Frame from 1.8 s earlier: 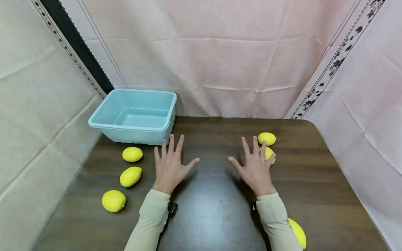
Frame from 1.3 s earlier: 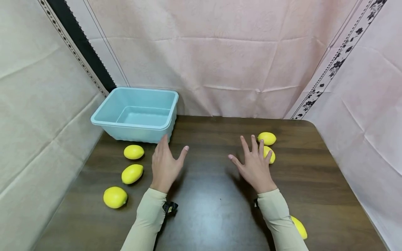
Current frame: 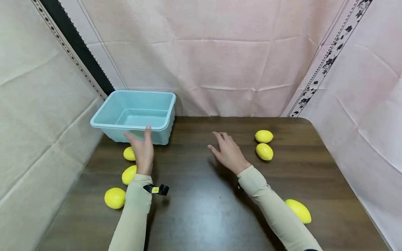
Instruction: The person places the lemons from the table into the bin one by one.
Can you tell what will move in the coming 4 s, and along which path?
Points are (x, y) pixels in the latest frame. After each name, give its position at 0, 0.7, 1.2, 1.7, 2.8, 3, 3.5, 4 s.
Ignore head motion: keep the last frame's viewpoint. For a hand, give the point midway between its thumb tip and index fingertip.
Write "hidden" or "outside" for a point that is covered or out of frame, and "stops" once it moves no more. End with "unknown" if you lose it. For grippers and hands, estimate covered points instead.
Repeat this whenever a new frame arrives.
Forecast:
light blue plastic bin: (134, 116) (134, 116) (134, 116) (134, 117) (141, 117) (143, 119) (153, 125) (162, 130)
left hand: (134, 129) (113, 121) (107, 120) (97, 124) (103, 121) (104, 122) (112, 122) (122, 123)
right hand: (209, 139) (181, 127) (172, 119) (167, 115) (169, 122) (170, 125) (174, 136) (180, 146)

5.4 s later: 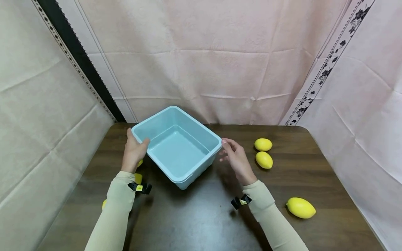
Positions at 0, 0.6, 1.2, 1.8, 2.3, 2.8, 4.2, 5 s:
light blue plastic bin: (177, 146) (186, 153) (199, 160) (206, 165) (210, 167) (212, 164) (208, 165) (209, 161)
left hand: (136, 133) (147, 134) (161, 134) (172, 133) (180, 132) (185, 149) (165, 173) (174, 177)
right hand: (220, 141) (223, 143) (225, 144) (229, 148) (236, 152) (241, 153) (237, 163) (223, 178)

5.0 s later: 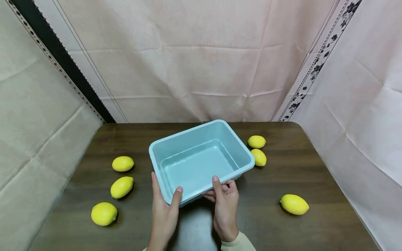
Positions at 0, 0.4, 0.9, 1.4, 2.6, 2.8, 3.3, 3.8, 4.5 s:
light blue plastic bin: (200, 161) (201, 162) (204, 164) (206, 162) (207, 158) stops
left hand: (165, 178) (157, 177) (157, 175) (158, 169) (161, 157) (159, 153) (161, 154) stops
right hand: (215, 177) (228, 181) (253, 166) (249, 168) (247, 168) (247, 168) (246, 168) (249, 170) (273, 183)

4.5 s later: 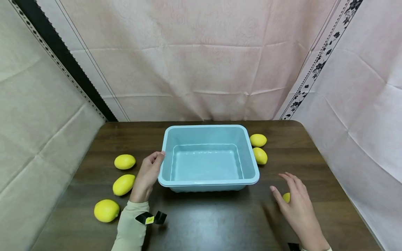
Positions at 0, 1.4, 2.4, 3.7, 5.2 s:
yellow lemon: (288, 199) (290, 201) (286, 195) (271, 173) (245, 159)
right hand: (273, 181) (286, 196) (280, 192) (264, 172) (241, 158)

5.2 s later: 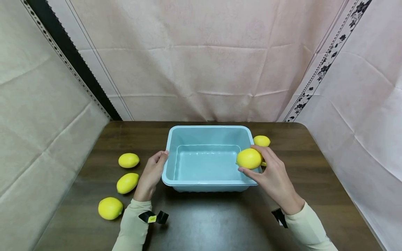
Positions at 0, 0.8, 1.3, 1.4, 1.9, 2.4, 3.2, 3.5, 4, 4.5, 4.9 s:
yellow lemon: (249, 159) (245, 148) (242, 143) (241, 143) (237, 140) (234, 138) (234, 137) (234, 137) (228, 159) stops
right hand: (245, 159) (241, 150) (237, 144) (236, 144) (231, 142) (227, 140) (224, 137) (225, 138) (225, 135) (229, 134) (233, 135)

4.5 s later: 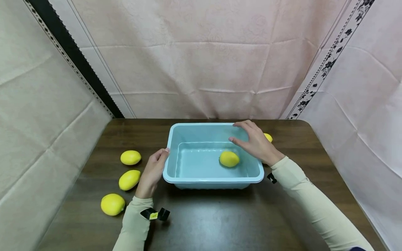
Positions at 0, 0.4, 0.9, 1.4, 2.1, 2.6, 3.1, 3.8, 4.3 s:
left hand: (169, 150) (169, 151) (169, 151) (169, 151) (169, 151) (169, 150) (168, 151) (152, 157) (138, 164)
right hand: (230, 132) (234, 133) (239, 135) (243, 138) (253, 141) (253, 146) stops

